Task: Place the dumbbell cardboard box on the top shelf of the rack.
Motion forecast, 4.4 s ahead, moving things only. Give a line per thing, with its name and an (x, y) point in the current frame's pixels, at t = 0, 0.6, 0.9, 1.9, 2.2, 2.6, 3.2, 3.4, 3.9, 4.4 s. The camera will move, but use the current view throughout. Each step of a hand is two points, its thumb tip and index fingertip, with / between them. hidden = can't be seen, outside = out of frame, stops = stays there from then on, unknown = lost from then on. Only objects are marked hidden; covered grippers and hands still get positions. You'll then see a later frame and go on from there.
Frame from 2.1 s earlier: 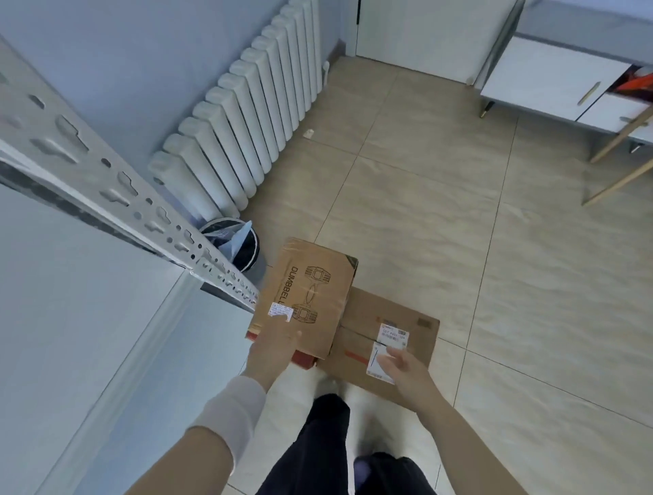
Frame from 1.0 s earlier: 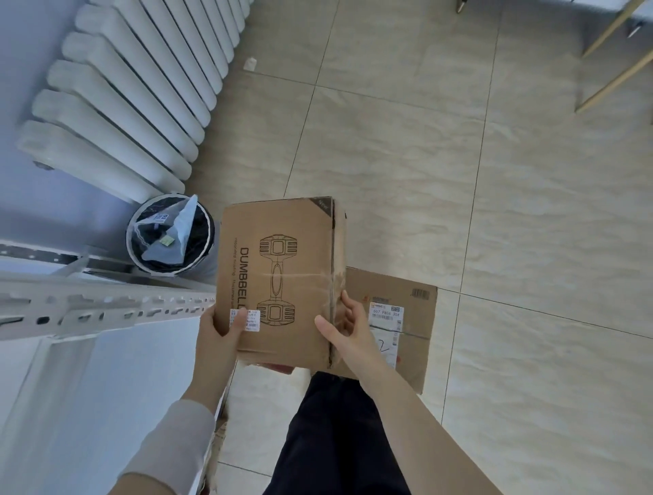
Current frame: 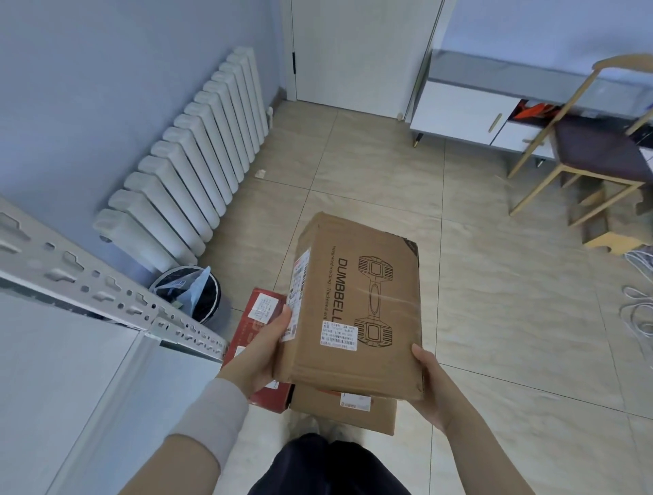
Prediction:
dumbbell cardboard box: (353, 306) (327, 294) (327, 305) outside outside outside hidden hidden hidden hidden
left hand: (295, 308)/(313, 319) (302, 308)/(300, 306) (323, 321)/(302, 310) outside outside outside unknown
right hand: (402, 341)/(384, 337) (355, 319)/(386, 291) (335, 330)/(354, 309) outside outside outside unknown

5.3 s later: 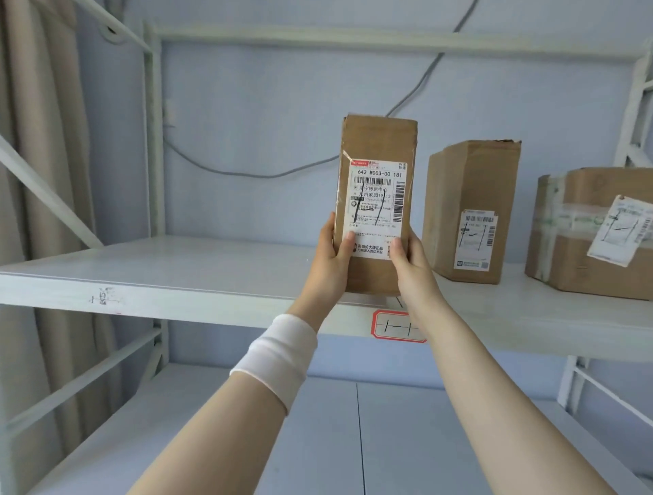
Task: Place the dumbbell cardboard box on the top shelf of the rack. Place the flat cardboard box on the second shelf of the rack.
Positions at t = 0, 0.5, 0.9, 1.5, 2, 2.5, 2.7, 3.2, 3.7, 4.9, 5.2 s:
dumbbell cardboard box: (374, 205) (363, 211) (362, 217) (362, 217) (368, 217) (364, 218) (363, 218) (358, 216) (373, 217) hidden hidden
left hand: (351, 231)/(341, 214) (349, 230)/(349, 222) (351, 237)/(349, 234) (353, 242)/(347, 233) (356, 244)/(351, 234) (353, 244)/(349, 234) (352, 243)/(348, 233) (348, 244)/(336, 226) (400, 257)/(388, 228) outside outside
right hand: (390, 236)/(396, 218) (370, 236)/(375, 224) (368, 244)/(372, 232) (374, 249)/(381, 234) (379, 253)/(387, 237) (377, 251)/(385, 236) (375, 251)/(383, 236) (370, 248)/(388, 229) (427, 272)/(444, 243) outside outside

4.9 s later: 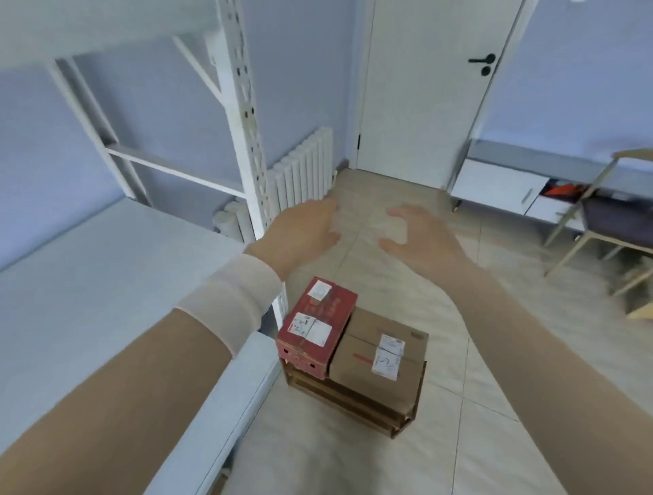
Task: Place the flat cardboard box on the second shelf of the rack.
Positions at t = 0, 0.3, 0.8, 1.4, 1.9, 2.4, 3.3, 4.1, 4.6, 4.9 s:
flat brown cardboard box: (381, 359) (381, 359) (381, 359) (381, 358) (386, 359) (416, 352) (333, 399) (232, 367) (134, 292) (117, 278)
left hand: (338, 228)/(337, 203) (364, 272)/(360, 259) (368, 342)/(361, 335) (360, 340)/(344, 329) (363, 333)/(349, 325) (376, 319)/(361, 321) (282, 429)/(259, 440) (157, 469)/(107, 486) (51, 374)/(7, 389) (63, 355)/(28, 368)
right hand: (375, 237)/(385, 207) (402, 284)/(411, 267) (410, 361)/(421, 364) (413, 360)/(429, 371) (419, 364)/(425, 373) (460, 357)/(469, 363) (380, 368)/(383, 363) (287, 318)/(283, 312) (195, 260)/(196, 252) (184, 259)/(182, 246)

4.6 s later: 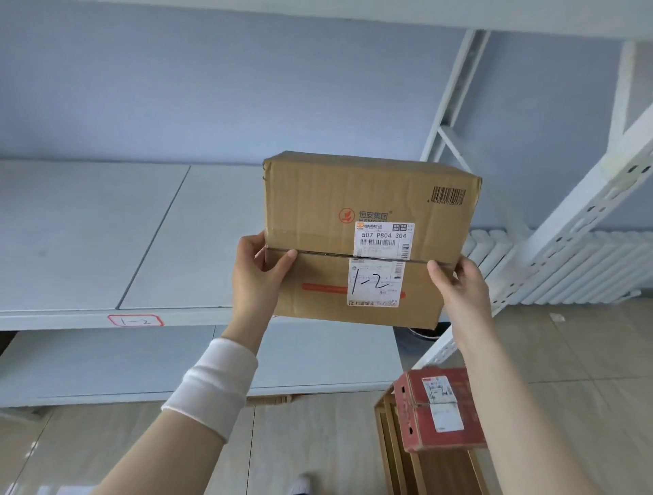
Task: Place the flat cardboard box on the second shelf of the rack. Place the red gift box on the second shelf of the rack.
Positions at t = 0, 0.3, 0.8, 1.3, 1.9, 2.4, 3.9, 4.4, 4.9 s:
flat brown cardboard box: (367, 243) (366, 222) (368, 218) (369, 200) (365, 172) (358, 190) stops
left hand: (293, 251)/(274, 239) (304, 244)/(288, 235) (315, 263)/(293, 239) (313, 242)/(300, 234) (316, 207)/(305, 200) (322, 226)/(298, 211) (466, 428)/(447, 405) (451, 412)/(430, 398) (429, 408)/(402, 403)
right hand: (429, 262)/(433, 256) (417, 251)/(425, 239) (415, 268)/(428, 244) (407, 250)/(412, 238) (399, 213)/(404, 202) (402, 235)/(424, 220) (536, 489)/(556, 494) (538, 445)/(555, 449) (517, 412)/(534, 416)

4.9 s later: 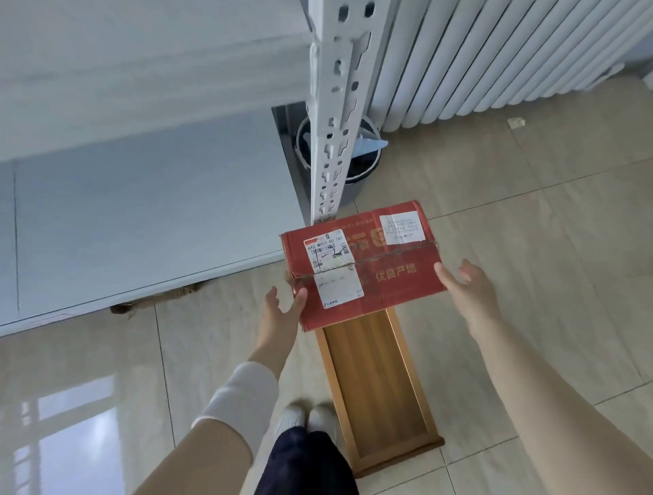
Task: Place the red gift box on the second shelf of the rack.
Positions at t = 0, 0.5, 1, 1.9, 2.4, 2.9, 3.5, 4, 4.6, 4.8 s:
red gift box: (364, 264) (367, 262) (359, 323) outside outside outside hidden hidden outside outside
left hand: (302, 286)/(273, 284) (301, 272)/(299, 274) (268, 359)/(266, 354) outside outside unknown
right hand: (436, 261)/(462, 258) (420, 236)/(422, 246) (432, 313)/(433, 320) outside outside unknown

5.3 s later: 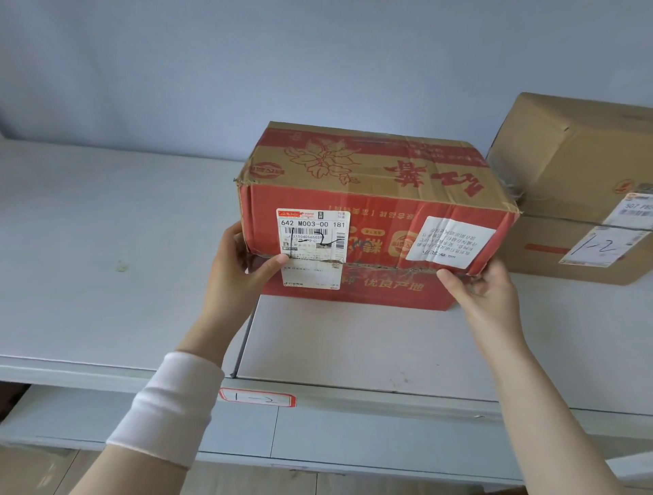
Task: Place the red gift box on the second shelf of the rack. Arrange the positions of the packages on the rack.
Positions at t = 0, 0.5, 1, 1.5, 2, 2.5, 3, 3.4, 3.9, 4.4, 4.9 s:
flat brown cardboard box: (582, 190) (582, 190) (582, 190) (582, 190) (582, 190) (582, 190) (582, 190) (582, 190) (581, 197) (588, 190) (598, 188)
red gift box: (372, 218) (366, 191) (352, 198) stops
left hand: (281, 257)/(260, 225) (290, 219)/(269, 195) (286, 265)/(241, 236) (324, 420)/(306, 371) outside outside outside (581, 285)/(497, 239) (548, 222)/(497, 186) (554, 212)/(507, 181) (566, 218)/(502, 179)
right hand: (437, 271)/(456, 247) (423, 229)/(440, 212) (433, 273)/(467, 258) (460, 460)/(478, 410) outside outside outside outside (633, 239)/(644, 221) (633, 229)/(646, 212) outside

